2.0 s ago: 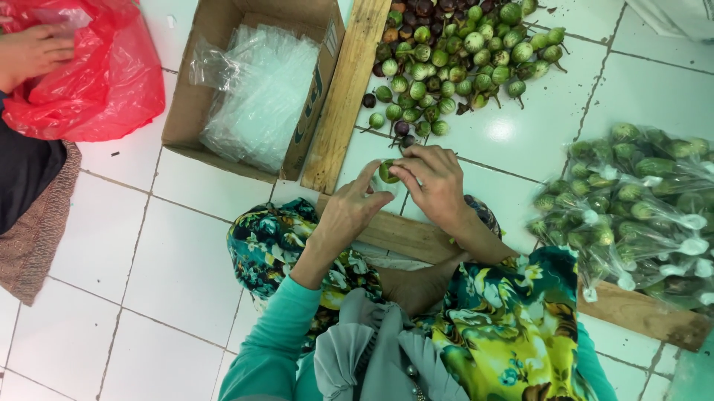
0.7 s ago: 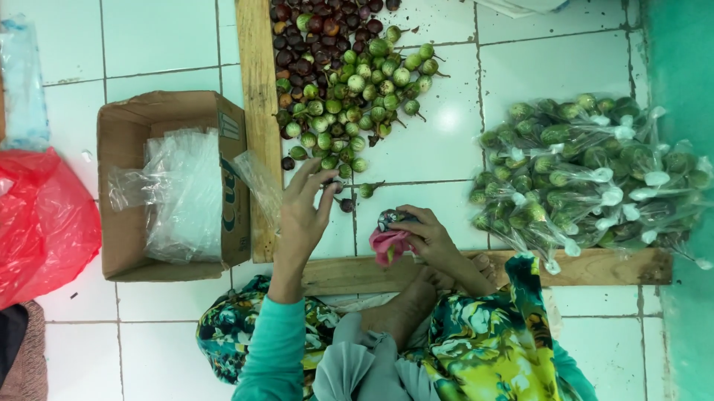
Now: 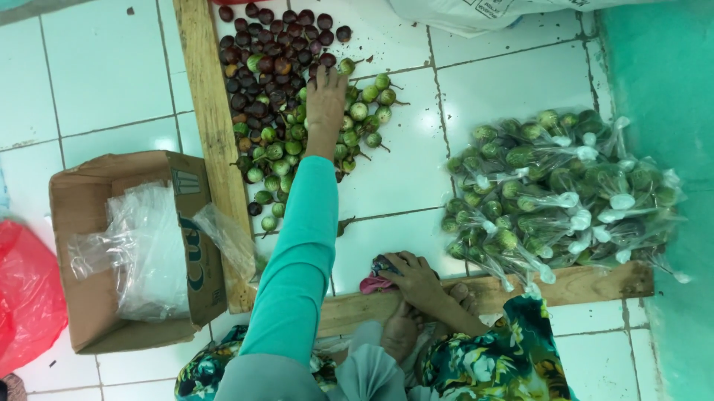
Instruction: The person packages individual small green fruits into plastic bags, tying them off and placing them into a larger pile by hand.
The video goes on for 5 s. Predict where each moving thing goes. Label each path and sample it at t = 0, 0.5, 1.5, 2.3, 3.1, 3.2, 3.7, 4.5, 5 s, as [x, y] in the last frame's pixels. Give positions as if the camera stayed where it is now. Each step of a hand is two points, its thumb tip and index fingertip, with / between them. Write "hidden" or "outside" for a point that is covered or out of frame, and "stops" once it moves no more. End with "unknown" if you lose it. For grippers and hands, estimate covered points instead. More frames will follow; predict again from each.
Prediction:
pink and floral cloth: [379, 276] [382, 275] [362, 240] [325, 286] [341, 279] [369, 262] [352, 278] [389, 249] [389, 249]
small green fruit: hidden [323, 93] [327, 297] hidden hidden [311, 278] [314, 287] [317, 302] [323, 307]
left hand: [334, 103]/[343, 75] [326, 101]/[316, 81] [316, 298]/[311, 272] [318, 282]/[334, 270] [321, 282]/[329, 266] [300, 283]/[309, 261] [344, 297]/[339, 271] [314, 296]/[310, 267] [208, 207]/[202, 208]
right hand: [395, 278]/[380, 271] [393, 278]/[383, 273] [343, 249]/[348, 233] [321, 309]/[308, 296] [336, 302]/[331, 283] [358, 275]/[356, 262] [341, 284]/[334, 272] [319, 285]/[320, 294] [327, 296]/[332, 306]

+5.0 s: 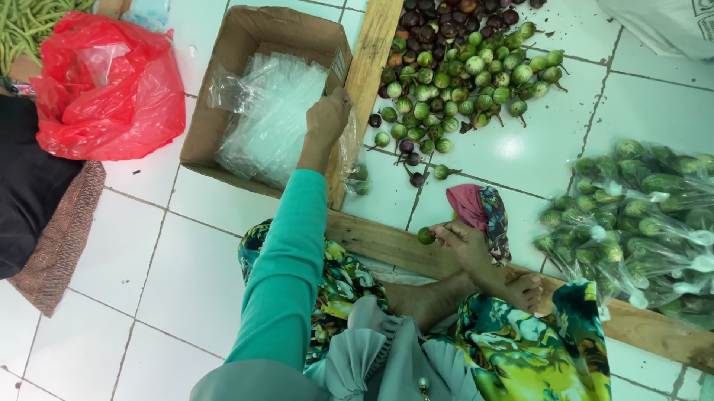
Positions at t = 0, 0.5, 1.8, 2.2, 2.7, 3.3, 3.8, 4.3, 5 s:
clear plastic bag with fruits: [350, 150] [357, 175] [319, 214] [336, 210] [338, 210] [356, 245] [395, 250] [409, 245] [414, 240]
small green fruit: [426, 235] [412, 185] hidden hidden [349, 196] hidden hidden hidden hidden
left hand: [348, 104]/[342, 102] [363, 184]/[358, 184] [322, 203]/[321, 204] [342, 204]/[339, 207] [391, 233]/[356, 177] [399, 255]/[407, 253] [403, 301]/[427, 282] [412, 281]/[424, 289] [420, 273]/[406, 287]
right hand: [436, 227]/[434, 238] [434, 176]/[430, 187] [349, 198]/[350, 195] [367, 193]/[370, 192] [342, 211]/[346, 215] [343, 197]/[346, 198] [415, 217]/[419, 212] [452, 230]/[449, 168] [424, 249]/[422, 187]

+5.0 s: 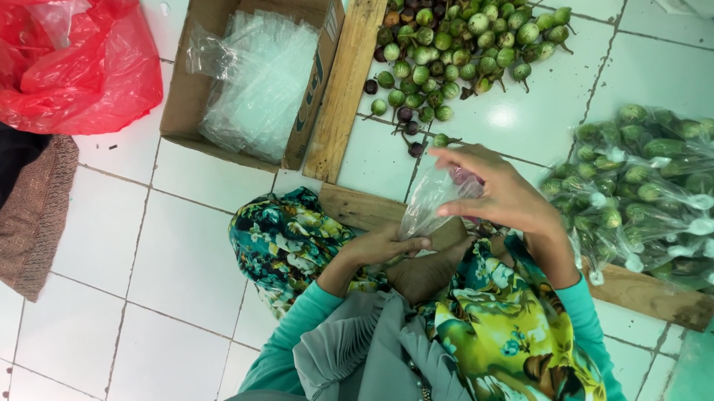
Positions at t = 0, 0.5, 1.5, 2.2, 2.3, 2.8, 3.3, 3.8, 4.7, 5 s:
clear plastic bag with fruits: [428, 206] [432, 225] [408, 198] [412, 207] [413, 211] [420, 216] [428, 213] [427, 208] [415, 206] [413, 219]
left hand: [430, 242]/[416, 257] [435, 248]/[414, 263] [420, 220]/[423, 243] [421, 218]/[415, 250] [425, 221]/[419, 252] [428, 224]/[424, 256] [427, 215]/[427, 256] [427, 222]/[436, 221] [411, 206]/[421, 227] [415, 211]/[421, 228]
right hand: [438, 216]/[433, 150] [428, 204]/[425, 199] [454, 187]/[449, 149] [416, 217]/[414, 198] [415, 206]/[412, 205] [416, 200]/[416, 194] [441, 161]/[440, 161] [426, 167]/[431, 175] [459, 161]/[452, 145] [417, 204]/[408, 193]

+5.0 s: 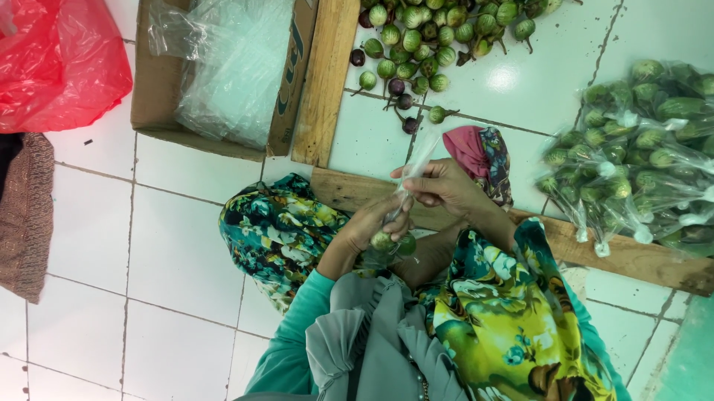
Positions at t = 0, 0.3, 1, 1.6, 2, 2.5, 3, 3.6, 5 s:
clear plastic bag with fruits: [402, 200] [411, 199] [411, 187] [403, 195] [413, 183] [412, 182] [399, 199] [402, 182] [392, 196]
left hand: [403, 192]/[410, 210] [410, 198]/[419, 220] [408, 194]/[410, 216] [407, 178]/[411, 216] [404, 187]/[414, 206] [403, 191]/[410, 197] [398, 192]/[406, 205] [392, 191]/[399, 195] [390, 183]/[394, 178]
right hand: [405, 184]/[395, 172] [429, 153]/[424, 148] [429, 155]/[423, 151] [421, 163]/[419, 159] [445, 139]/[442, 148] [438, 152]/[434, 146] [404, 185]/[398, 179] [441, 145]/[436, 141] [398, 189]/[391, 181]

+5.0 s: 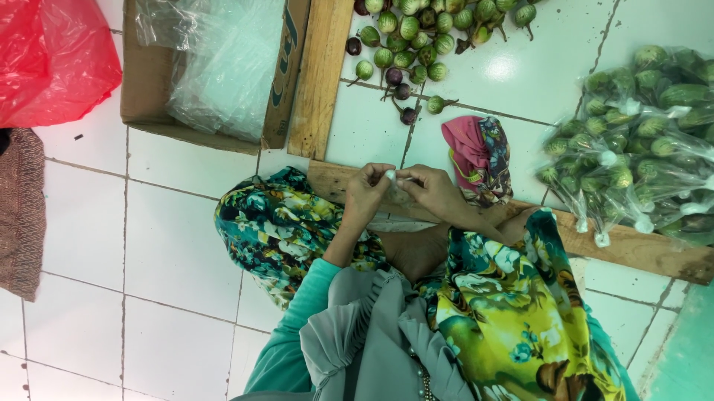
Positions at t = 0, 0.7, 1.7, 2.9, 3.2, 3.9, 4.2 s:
pink and floral cloth: [477, 158] [477, 158] [477, 158] [477, 158] [477, 158] [450, 144] [433, 156]
clear plastic bag with fruits: [393, 187] [396, 187] [395, 183] [652, 157] [639, 151] hidden hidden
left hand: [391, 173]/[394, 169] [400, 183]/[396, 179] [392, 178]/[394, 167] [598, 154]/[624, 133] [592, 157]/[620, 138] [449, 169]/[457, 150] [426, 161]/[432, 147]
right hand: [399, 179]/[392, 172] [402, 175]/[404, 172] [398, 173]/[395, 164] [688, 161]/[692, 157] [707, 162]/[710, 143] [459, 158]/[457, 156] [442, 163]/[436, 153]

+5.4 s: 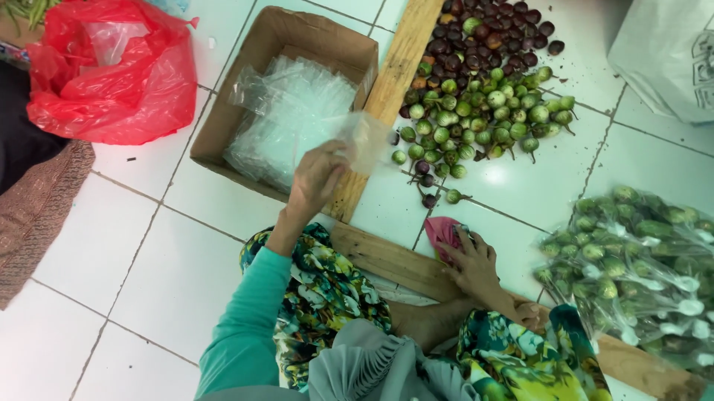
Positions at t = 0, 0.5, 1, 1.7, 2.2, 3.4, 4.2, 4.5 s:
pink and floral cloth: [448, 237] [449, 240] [451, 241] [504, 239] [456, 245] [454, 261] [462, 248] [466, 249]
empty clear plastic bag: [363, 141] [380, 218] [382, 212] stops
small green fruit: hidden hidden hidden [455, 225] hidden [444, 268] [444, 258] [430, 260]
left hand: [346, 164]/[348, 165] [358, 212]/[358, 214] [414, 161]/[420, 153] [454, 223]/[454, 199] [445, 238]/[446, 232] [449, 247]/[446, 267] [442, 235]/[461, 260] [435, 242]/[435, 264]
right hand: [444, 269]/[439, 245] [454, 264]/[447, 247] [451, 263]/[450, 246] [508, 246]/[512, 230] [458, 256]/[464, 243] [452, 255]/[458, 255] [468, 245]/[470, 238] [462, 253]/[472, 241]

